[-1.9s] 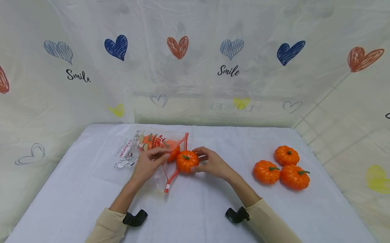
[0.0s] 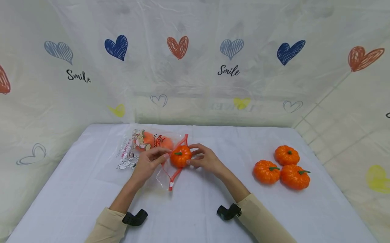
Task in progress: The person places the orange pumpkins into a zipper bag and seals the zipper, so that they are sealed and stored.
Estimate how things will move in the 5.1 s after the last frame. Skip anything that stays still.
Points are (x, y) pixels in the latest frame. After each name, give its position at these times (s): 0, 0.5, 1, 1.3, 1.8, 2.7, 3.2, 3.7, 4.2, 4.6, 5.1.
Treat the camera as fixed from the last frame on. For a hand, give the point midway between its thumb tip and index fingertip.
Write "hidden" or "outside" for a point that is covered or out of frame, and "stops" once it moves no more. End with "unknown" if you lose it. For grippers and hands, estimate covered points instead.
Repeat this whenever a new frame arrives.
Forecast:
right hand: (192, 155) (190, 153) (189, 152) (189, 152) (188, 152) (198, 150) (204, 149) (215, 148) (225, 149) (231, 150) (239, 151)

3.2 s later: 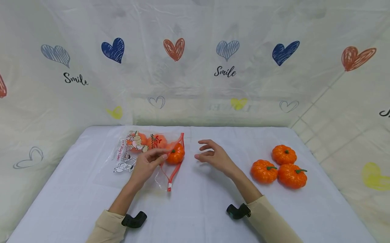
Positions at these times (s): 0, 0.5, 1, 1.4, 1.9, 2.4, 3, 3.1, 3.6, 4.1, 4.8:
right hand: (202, 149) (212, 149) (222, 149) (228, 150) (236, 151) (243, 153) (254, 155) (256, 155) (264, 154) (272, 158) (276, 164)

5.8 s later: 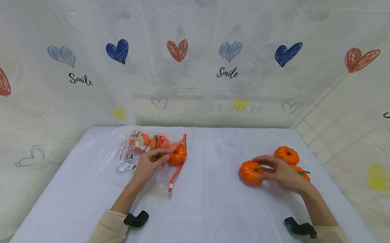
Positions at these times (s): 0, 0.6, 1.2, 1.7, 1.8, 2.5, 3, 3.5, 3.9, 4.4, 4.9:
small orange pumpkin: (252, 173) (249, 172) (245, 173) (241, 171) (240, 171) (236, 167) (233, 167) (228, 167) (223, 166) (217, 165) (212, 164)
right hand: (261, 169) (258, 171) (254, 172) (251, 170) (250, 170) (245, 166) (241, 166) (237, 165) (231, 164) (225, 163) (221, 163)

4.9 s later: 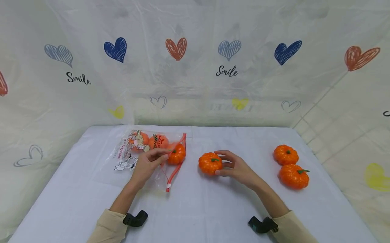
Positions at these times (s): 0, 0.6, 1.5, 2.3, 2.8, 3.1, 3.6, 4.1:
small orange pumpkin: (211, 163) (204, 165) (190, 165) (182, 167) (180, 170) (179, 170) (179, 167) (176, 170)
right hand: (220, 162) (213, 164) (199, 164) (192, 166) (189, 169) (188, 168) (188, 166) (185, 168)

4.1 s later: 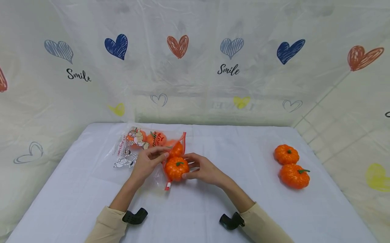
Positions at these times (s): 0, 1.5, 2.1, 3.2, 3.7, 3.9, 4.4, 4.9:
small orange pumpkin: (137, 138) (130, 137) (130, 137) stops
small orange pumpkin: (177, 169) (175, 165) (172, 167) (168, 167) stops
right hand: (186, 167) (185, 164) (181, 166) (180, 167) (180, 170) (181, 170) (195, 163) (210, 158)

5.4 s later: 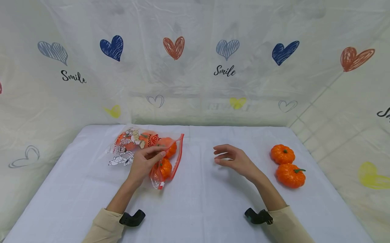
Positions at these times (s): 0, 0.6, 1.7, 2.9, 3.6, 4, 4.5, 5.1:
right hand: (220, 156) (234, 154) (265, 153) (292, 153) (307, 153) (313, 153) (314, 159) (305, 166)

